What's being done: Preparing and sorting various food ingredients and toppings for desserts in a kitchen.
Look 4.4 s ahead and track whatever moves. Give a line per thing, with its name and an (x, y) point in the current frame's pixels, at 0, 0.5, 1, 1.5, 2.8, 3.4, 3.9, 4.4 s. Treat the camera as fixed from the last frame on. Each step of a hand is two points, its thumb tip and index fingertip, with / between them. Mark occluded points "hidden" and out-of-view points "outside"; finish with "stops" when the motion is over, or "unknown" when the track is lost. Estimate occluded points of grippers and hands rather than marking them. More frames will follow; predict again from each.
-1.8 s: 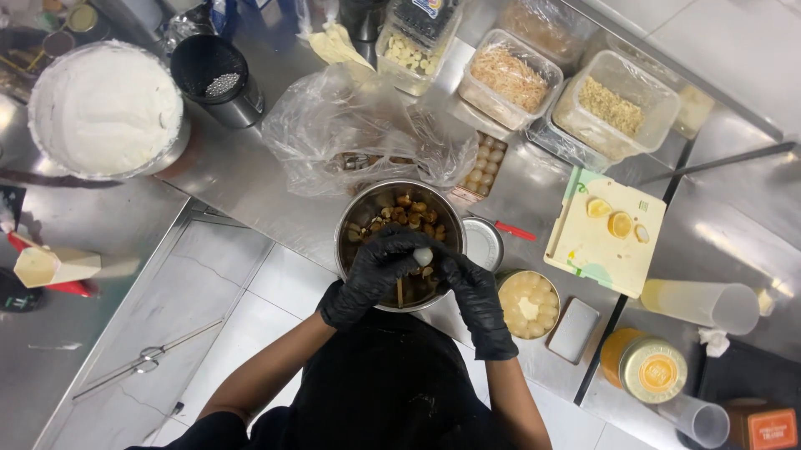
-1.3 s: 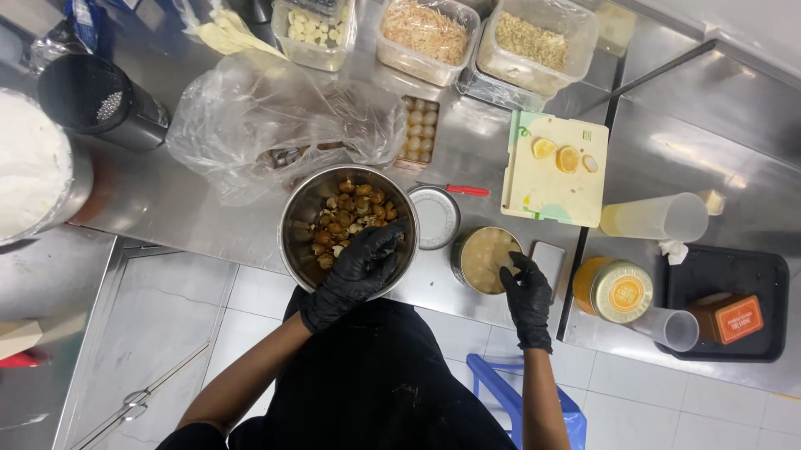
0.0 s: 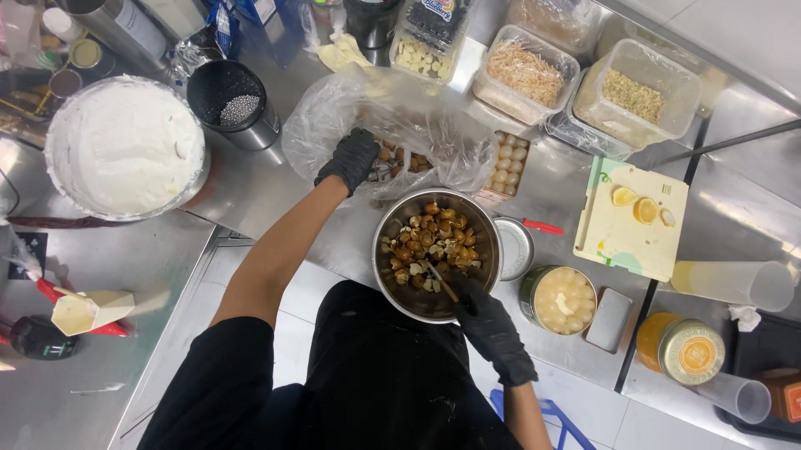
brown longan fruit: hidden (386, 166) (418, 196) (444, 228) (446, 234) (450, 241) (450, 250) (449, 258)
thin metal pitting tool with wooden handle: (442, 281) (457, 260) (453, 241) (486, 246) (463, 260) (469, 265) (461, 266) (456, 269)
left hand: (368, 155)/(373, 148) (388, 165)/(395, 158) (404, 200)/(420, 177) (442, 251)/(459, 212) (447, 245)/(453, 220) (439, 235)/(458, 225) (444, 256)/(456, 233) (449, 259)/(455, 254)
right hand: (457, 305)/(454, 273) (463, 288)/(466, 272) (449, 260)/(449, 238) (474, 265)/(483, 236) (458, 278)/(462, 254) (464, 281)/(468, 252) (462, 272)/(448, 270) (452, 284)/(449, 269)

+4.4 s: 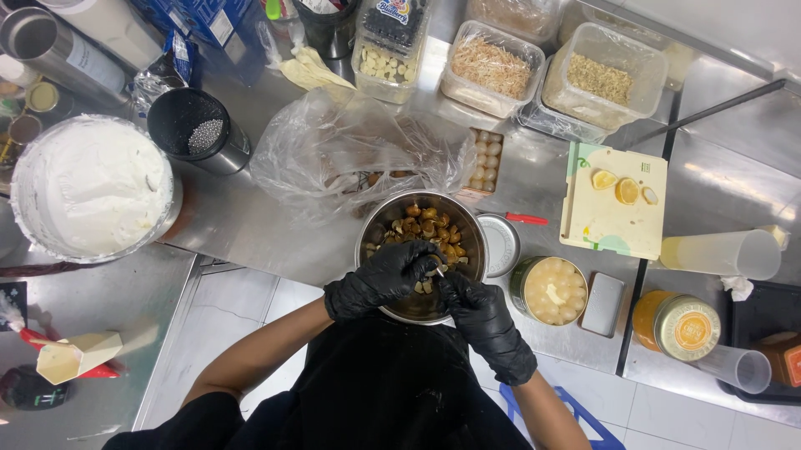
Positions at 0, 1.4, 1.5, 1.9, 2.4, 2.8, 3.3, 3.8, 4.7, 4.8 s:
brown longan fruit: (437, 262) (434, 256) (434, 252) (425, 257) (502, 233) (528, 222) (556, 210) stops
thin metal pitting tool with wooden handle: (442, 275) (480, 297) (473, 295) (463, 265) (477, 233) (488, 209) (500, 181) (487, 184) (416, 273) (417, 274)
left hand: (436, 264)/(443, 257) (437, 273)/(443, 245) (439, 267)/(443, 244) (423, 255)/(430, 241) (428, 248)/(438, 236) (391, 170)/(400, 161) (390, 154)/(403, 143) (388, 130)/(400, 119) (389, 137)/(388, 122) (385, 131)/(384, 116)
right hand: (443, 288)/(438, 274) (446, 288)/(443, 254) (449, 281)/(448, 253) (457, 278)/(458, 256) (495, 245)/(501, 231) (542, 212)/(552, 204) (445, 156)/(440, 149) (433, 163)/(438, 162) (408, 282)/(404, 266) (407, 282)/(404, 267)

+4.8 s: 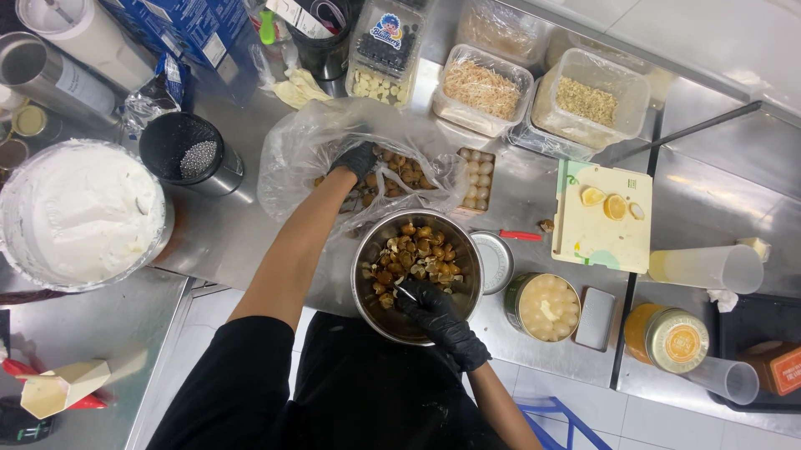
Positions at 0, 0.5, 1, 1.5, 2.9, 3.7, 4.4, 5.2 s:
brown longan fruit: hidden (375, 177) (419, 254) (424, 285) (433, 280) (438, 298) (437, 302) (429, 288)
thin metal pitting tool with wooden handle: (411, 295) (415, 282) (436, 273) (437, 293) (457, 309) (449, 309) (449, 310) hidden
left hand: (378, 148)/(377, 133) (374, 176)/(377, 174) (415, 272)/(427, 235) (427, 301)/(441, 270) (429, 285)/(443, 260) (438, 305)/(449, 289) (436, 314)/(453, 290) (434, 305)/(438, 278)
right hand: (401, 303)/(398, 287) (416, 295)/(410, 277) (435, 284)/(432, 257) (437, 312)/(436, 284) (463, 329)/(459, 303) (451, 327)/(446, 308) (452, 332)/(445, 309) (447, 317)/(445, 296)

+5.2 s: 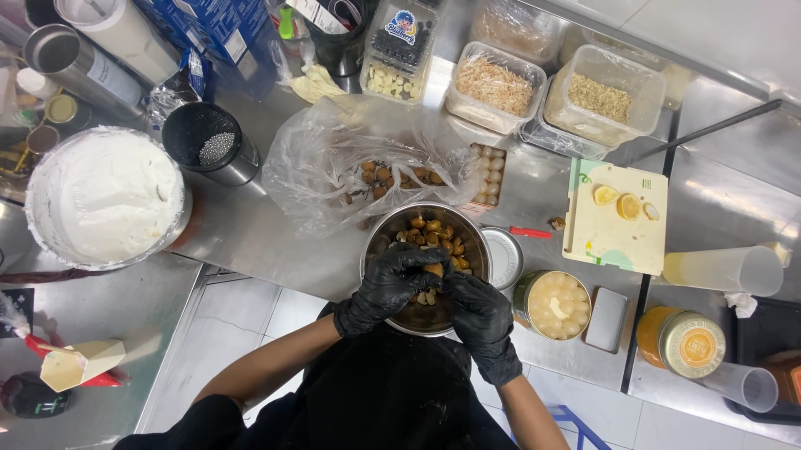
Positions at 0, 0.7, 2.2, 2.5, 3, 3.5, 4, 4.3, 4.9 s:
brown longan fruit: (433, 269) (439, 265) hidden hidden (547, 247) stops
brown longan fruit: hidden hidden hidden hidden (428, 227) (383, 175) hidden hidden hidden
brown longan fruit: hidden hidden hidden hidden hidden hidden hidden (414, 208) (445, 266)
thin metal pitting tool with wooden handle: hidden hidden (584, 280) (541, 271) (443, 251) (443, 277) (451, 278) (449, 260) (459, 282)
left hand: (437, 283)/(441, 256) (435, 264)/(441, 257) (373, 164)/(371, 159) (382, 167)/(374, 165) (427, 230)/(442, 216) (374, 177)/(381, 162) (386, 173)/(388, 167) (406, 198)/(420, 196) (446, 290)/(455, 254)
right hand: (451, 298)/(449, 277) (447, 292)/(450, 261) (543, 238)/(554, 225) (515, 243)/(529, 223) (444, 270)/(444, 232) (446, 291)/(439, 263) (454, 295)/(447, 269) (451, 280)/(449, 247) (462, 298)/(458, 280)

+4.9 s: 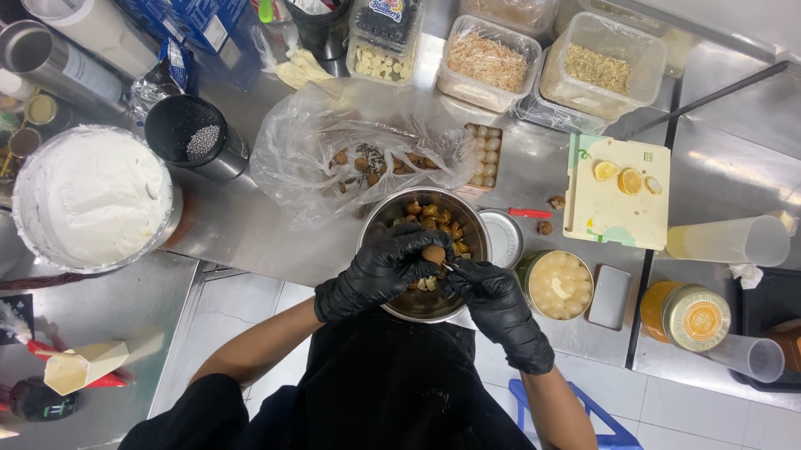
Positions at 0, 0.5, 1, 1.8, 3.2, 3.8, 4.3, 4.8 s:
brown longan fruit: (433, 254) (439, 256) (431, 243) (443, 266) (441, 264) (432, 245) (431, 244) (425, 238)
thin metal pitting tool with wooden handle: (451, 269) (463, 261) (449, 285) (454, 279) (455, 278) hidden hidden hidden
left hand: (436, 278)/(443, 241) (443, 271)/(444, 239) (425, 249)/(435, 228) (439, 284)/(449, 247) (442, 291)/(456, 264) (430, 248)/(437, 233) (428, 248)/(437, 237) (417, 242)/(429, 222)
right hand: (455, 285)/(449, 267) (461, 274)/(459, 257) (456, 301)/(451, 290) (456, 293)/(446, 284) (461, 291)/(460, 271) (436, 280)/(439, 253) (438, 271)/(443, 245) (438, 280)/(445, 240)

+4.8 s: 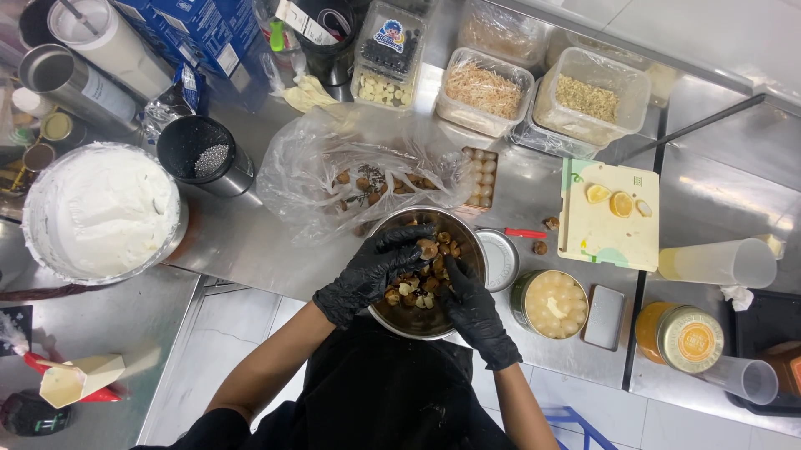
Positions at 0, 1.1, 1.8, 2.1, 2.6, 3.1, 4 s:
brown longan fruit: (425, 249) (436, 251) (448, 275) (446, 262) (446, 260) (452, 274) hidden
left hand: (418, 251)/(429, 233) (426, 248)/(438, 236) (438, 274)/(445, 259) (432, 255)/(441, 245) (434, 263)/(437, 244) (446, 275)/(448, 264) (476, 267)/(475, 237)
right hand: (438, 291)/(445, 252) (452, 266)/(457, 249) (462, 272)/(462, 261) (462, 260)/(462, 250) (464, 263)/(457, 252) (451, 282)/(455, 268) (566, 315)/(569, 297)

